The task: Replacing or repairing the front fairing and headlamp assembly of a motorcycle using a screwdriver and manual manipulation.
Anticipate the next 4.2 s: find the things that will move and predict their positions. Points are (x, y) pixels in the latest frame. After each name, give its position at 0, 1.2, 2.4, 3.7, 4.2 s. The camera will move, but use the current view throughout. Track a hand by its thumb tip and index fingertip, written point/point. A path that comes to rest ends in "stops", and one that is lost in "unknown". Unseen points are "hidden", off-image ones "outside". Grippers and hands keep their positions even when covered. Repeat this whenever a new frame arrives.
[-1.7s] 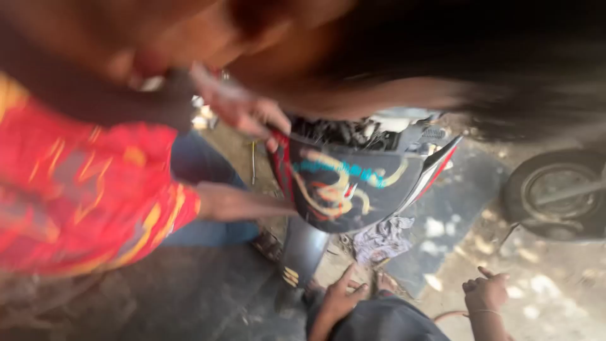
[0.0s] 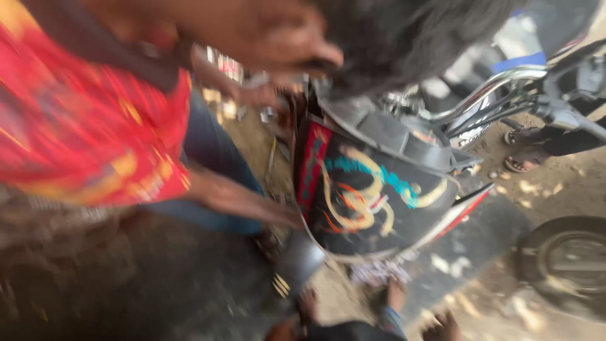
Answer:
black painted motorcycle front fairing: (374, 199) (330, 164) (279, 181) (278, 201) (290, 191)
right hand: (436, 310)/(421, 314) (448, 270)/(435, 277) (477, 225)/(468, 219) (444, 228)/(455, 250) (444, 223)/(448, 215)

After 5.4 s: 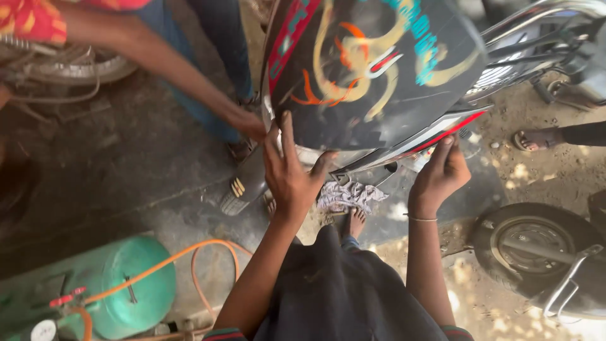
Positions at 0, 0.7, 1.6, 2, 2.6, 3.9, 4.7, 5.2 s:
black painted motorcycle front fairing: (374, 71) (389, 74) (388, 62) (370, 71) (361, 76) (368, 78) (360, 75) (365, 86)
left hand: (335, 153)/(282, 116) (307, 190)/(277, 159) (309, 190)/(285, 163) (312, 191)/(300, 167) (378, 157)/(371, 129) (428, 107)/(421, 45) (430, 109)/(419, 48) (386, 100)/(361, 50)
right hand: (448, 139)/(435, 147) (447, 138)/(452, 129) (441, 130)/(433, 124) (436, 140)/(454, 127) (417, 147)/(440, 137) (426, 149)/(458, 139) (422, 150)/(453, 140) (432, 154)/(449, 141)

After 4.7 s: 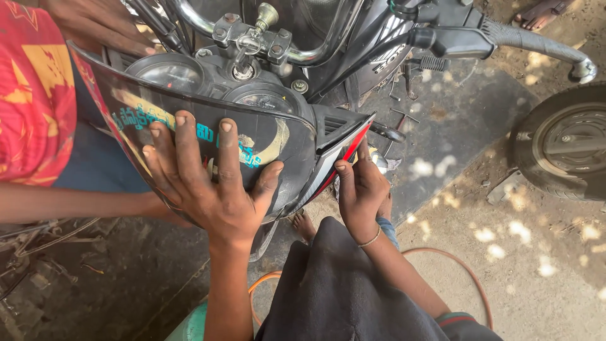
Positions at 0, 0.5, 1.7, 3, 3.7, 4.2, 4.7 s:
black painted motorcycle front fairing: (213, 152) (230, 152) (246, 124) (244, 113) (230, 133) (240, 128) (240, 128)
small metal screw: hidden hidden hidden hidden (245, 224) (180, 209) (170, 217)
left hand: (281, 163)/(227, 122) (223, 190)/(171, 160) (235, 218)/(176, 211) (242, 217)/(187, 208) (232, 222)/(188, 208) (247, 217)/(197, 208) (246, 218)/(197, 212)
right hand: (338, 162)/(363, 136) (349, 161)/(361, 138) (330, 171)/(344, 139) (334, 167)/(345, 144) (247, 232)/(229, 212) (186, 195)/(182, 206) (172, 195)/(172, 213)

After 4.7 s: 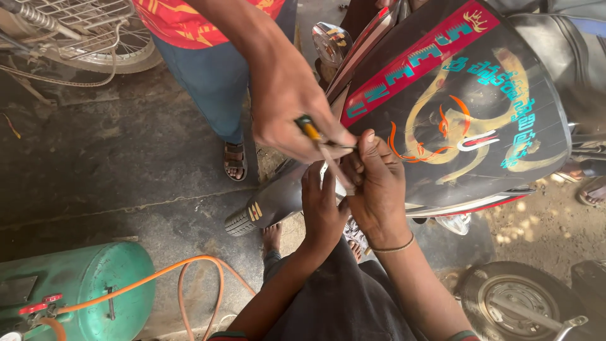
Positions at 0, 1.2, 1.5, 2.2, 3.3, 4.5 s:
black painted motorcycle front fairing: (450, 128) (446, 133) (443, 131) (442, 126) (439, 132) (423, 126)
left hand: (355, 192)/(334, 157) (369, 200)/(338, 157) (370, 201)/(339, 156) (372, 199)/(337, 155) (366, 197)/(332, 156) (370, 192)/(382, 172)
right hand: (378, 134)/(358, 147) (421, 247)/(405, 231) (422, 249)/(409, 231) (441, 259)/(436, 239) (397, 211)/(387, 220) (390, 204)/(384, 212)

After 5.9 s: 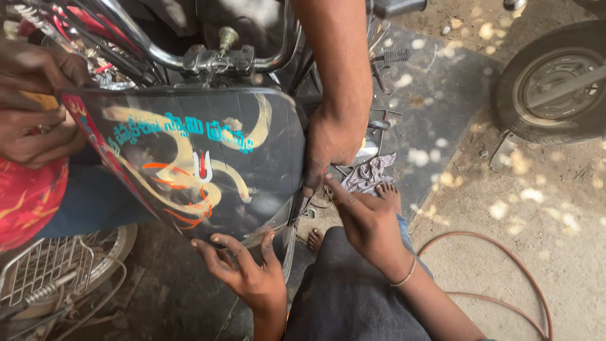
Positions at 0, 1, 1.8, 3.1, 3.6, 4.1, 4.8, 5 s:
black painted motorcycle front fairing: (199, 166) (217, 152) (218, 155) (229, 151) (225, 155) (229, 156) (219, 167) (220, 169)
left hand: (271, 233)/(216, 230) (261, 238)/(213, 237) (276, 250)/(234, 237) (281, 251)/(242, 231) (279, 253)/(239, 235) (278, 252)/(243, 234) (266, 243)/(228, 241) (265, 242)/(227, 239)
right hand: (337, 206)/(328, 176) (324, 223)/(320, 213) (358, 217)/(345, 204) (341, 211)/(335, 203) (339, 213)/(335, 208) (334, 217)/(329, 212) (351, 203)/(347, 212) (351, 201)/(355, 219)

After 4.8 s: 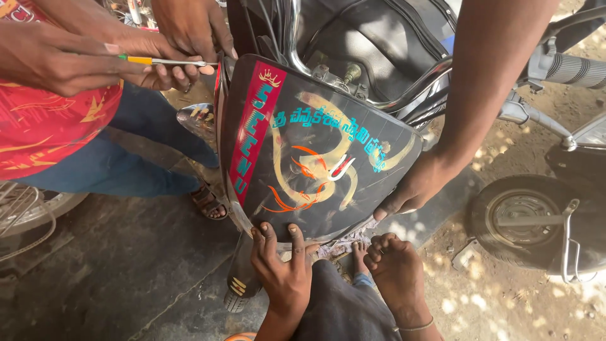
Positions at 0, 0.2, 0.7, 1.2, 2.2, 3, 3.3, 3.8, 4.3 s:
black painted motorcycle front fairing: (312, 156) (311, 159) (301, 156) (302, 158) (313, 160) (327, 154) stops
right hand: (395, 239)/(388, 246) (397, 238)/(395, 254) (403, 223)/(397, 220) (393, 205)/(387, 204) (370, 220)/(370, 213) (394, 228)/(394, 236) (386, 223)/(381, 221) (385, 219)/(379, 226) (385, 218)/(377, 225)

